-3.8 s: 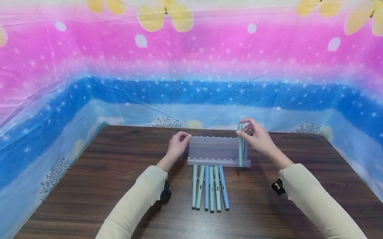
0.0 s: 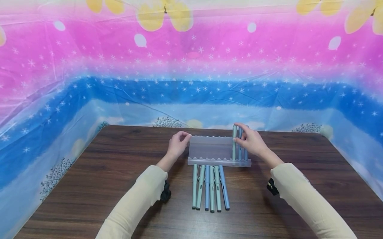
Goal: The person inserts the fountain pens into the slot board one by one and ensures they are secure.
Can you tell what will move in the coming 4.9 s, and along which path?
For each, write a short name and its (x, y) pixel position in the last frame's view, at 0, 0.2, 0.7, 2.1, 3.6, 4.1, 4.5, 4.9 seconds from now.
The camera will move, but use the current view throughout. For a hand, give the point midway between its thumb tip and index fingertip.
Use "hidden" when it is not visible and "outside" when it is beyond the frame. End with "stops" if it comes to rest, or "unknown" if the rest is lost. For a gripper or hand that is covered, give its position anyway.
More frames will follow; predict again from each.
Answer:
light blue fountain pen: (224, 188) (224, 188) (224, 188) (224, 188) (224, 188) (225, 188) (228, 188) (236, 189)
right hand: (228, 130) (228, 130) (229, 130) (228, 147) (219, 167) (215, 168) (217, 169) (220, 169)

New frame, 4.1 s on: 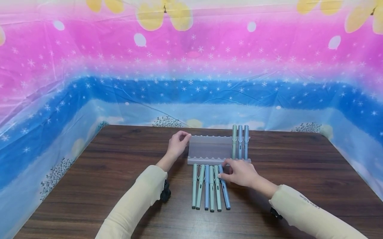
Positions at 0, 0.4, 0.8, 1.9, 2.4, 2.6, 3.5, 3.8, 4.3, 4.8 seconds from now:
light blue fountain pen: (224, 187) (227, 187) (236, 188) (232, 188) (231, 178) (231, 174) (230, 160) (231, 155) (229, 147) (230, 141)
right hand: (215, 168) (216, 168) (219, 168) (216, 168) (218, 157) (219, 154) (221, 142) (223, 138) (222, 131) (224, 126)

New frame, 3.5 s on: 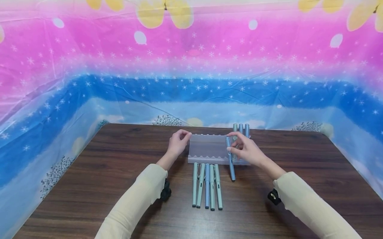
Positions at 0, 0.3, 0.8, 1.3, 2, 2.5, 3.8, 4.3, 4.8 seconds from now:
light blue fountain pen: (230, 159) (231, 154) (229, 146) (231, 140) stops
right hand: (222, 141) (223, 137) (222, 130) (225, 125) (225, 127) stops

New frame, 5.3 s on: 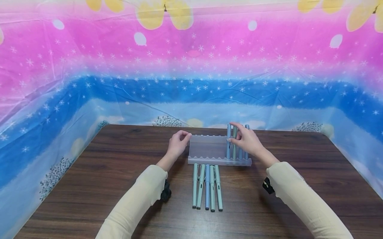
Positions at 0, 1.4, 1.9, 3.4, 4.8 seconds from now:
light green fountain pen: (218, 188) (218, 188) (218, 188) (218, 187) (230, 192)
right hand: (224, 130) (223, 143) (220, 152) (211, 167) (215, 171)

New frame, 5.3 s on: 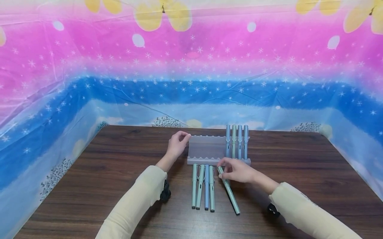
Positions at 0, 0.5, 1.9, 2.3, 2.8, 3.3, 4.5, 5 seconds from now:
light green fountain pen: (229, 190) (227, 184) (230, 157) (230, 151) (228, 145) (226, 140) (223, 143) (223, 144)
right hand: (214, 169) (214, 161) (219, 139) (220, 133) (220, 128) (220, 125) (218, 130) (218, 131)

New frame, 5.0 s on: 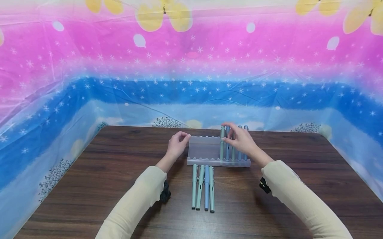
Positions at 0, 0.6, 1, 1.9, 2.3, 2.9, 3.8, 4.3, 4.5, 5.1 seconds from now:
right hand: (217, 131) (217, 130) (217, 130) (217, 129) (218, 132) (216, 146) (214, 160) (211, 166) (209, 167) (207, 168)

